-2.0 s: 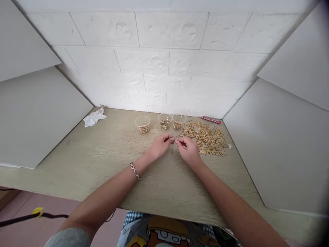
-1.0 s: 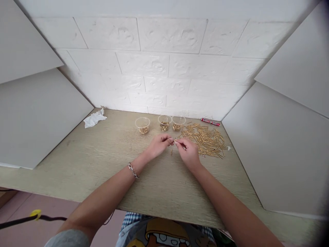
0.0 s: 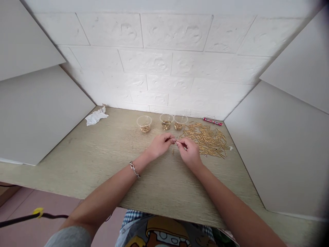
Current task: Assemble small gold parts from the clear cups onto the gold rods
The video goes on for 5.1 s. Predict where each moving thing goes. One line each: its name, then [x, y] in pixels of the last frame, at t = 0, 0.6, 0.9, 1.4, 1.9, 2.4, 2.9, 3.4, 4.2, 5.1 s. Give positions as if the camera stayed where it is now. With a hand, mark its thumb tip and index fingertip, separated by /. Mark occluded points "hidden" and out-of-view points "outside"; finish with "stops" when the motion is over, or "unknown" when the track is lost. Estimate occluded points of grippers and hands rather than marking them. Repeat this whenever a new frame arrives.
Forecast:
right hand: [178, 143]/[176, 145] [179, 141]/[176, 141] [179, 142]/[176, 142] [178, 143]/[179, 145] [180, 142]/[177, 142] [180, 136]/[182, 146] [180, 137]/[183, 147] [179, 137]/[184, 147] [179, 137]/[181, 146] [181, 139]/[178, 146]

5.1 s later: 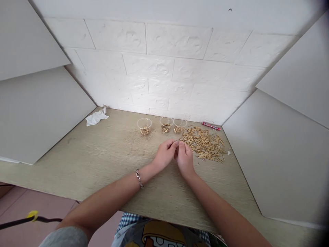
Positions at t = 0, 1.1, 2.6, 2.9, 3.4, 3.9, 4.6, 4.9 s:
left hand: [178, 143]/[176, 151] [180, 144]/[181, 145] [168, 144]/[170, 139] [169, 146]/[171, 135] [169, 147]/[171, 134] [169, 140]/[171, 137] stops
right hand: [180, 143]/[177, 150] [182, 139]/[180, 148] [170, 143]/[168, 144] [170, 143]/[168, 145] [171, 145]/[169, 145] [179, 121]/[177, 122] [180, 127]/[177, 124] [178, 125]/[178, 122]

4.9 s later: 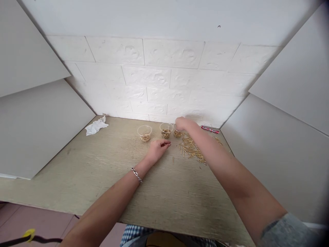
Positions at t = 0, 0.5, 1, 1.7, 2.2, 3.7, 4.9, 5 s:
left hand: [169, 144]/[171, 144] [171, 144]/[170, 147] [171, 144]/[171, 148] [172, 142]/[173, 145] [171, 142]/[173, 147] [176, 146]/[176, 147] [175, 147]/[176, 151] [175, 148]/[176, 152]
right hand: [178, 130]/[177, 127] [178, 122]/[179, 124] [182, 125]/[179, 127] [178, 147]/[175, 147] [176, 148]/[174, 150] [182, 146]/[178, 146] [180, 148]/[177, 149] [180, 149]/[176, 150]

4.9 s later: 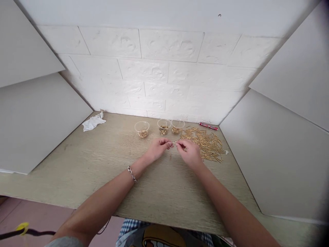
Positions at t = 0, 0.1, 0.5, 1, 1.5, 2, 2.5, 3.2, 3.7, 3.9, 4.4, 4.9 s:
left hand: [172, 143]/[173, 147] [172, 144]/[173, 148] [171, 145]/[172, 148] [171, 145]/[172, 149] [171, 144]/[172, 148] [172, 141]/[172, 144] [173, 146]/[173, 148] [170, 148]/[170, 151] [171, 150]/[171, 152] [171, 150]/[171, 151] [165, 137]/[166, 136] [152, 132]/[145, 138]
right hand: [178, 144]/[174, 145] [177, 145]/[174, 146] [177, 145]/[174, 146] [176, 146]/[173, 147] [176, 146]/[173, 147] [175, 144]/[172, 144] [177, 142]/[176, 147] [172, 145]/[172, 149] [172, 146]/[172, 149] [172, 146]/[172, 149] [179, 141]/[179, 148] [188, 141]/[186, 142]

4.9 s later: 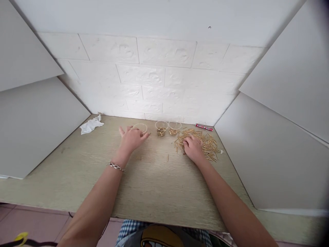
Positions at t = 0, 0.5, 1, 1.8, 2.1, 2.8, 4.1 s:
small gold bead: hidden hidden [140, 129] [142, 126] [149, 125] [167, 142] [168, 142]
small gold cap: hidden hidden hidden hidden [160, 126] [175, 132] [171, 142]
left hand: [150, 134]/[143, 140] [149, 138]/[141, 142] [142, 128]/[142, 131] [143, 124]/[140, 129] [147, 126]/[150, 123] [166, 141]/[168, 143] [169, 144]/[169, 143]
right hand: [185, 142]/[183, 144] [186, 139]/[184, 141] [189, 137]/[186, 137] [160, 130]/[161, 129] [159, 126]/[161, 127] [177, 132]/[174, 137] [173, 143]/[171, 143]

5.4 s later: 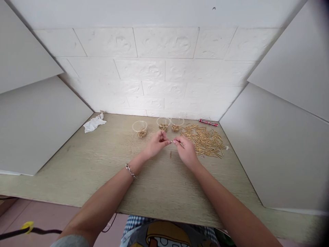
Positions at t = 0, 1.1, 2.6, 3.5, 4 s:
left hand: [172, 142]/[166, 138] [170, 142]/[170, 143] [172, 139]/[170, 150] stops

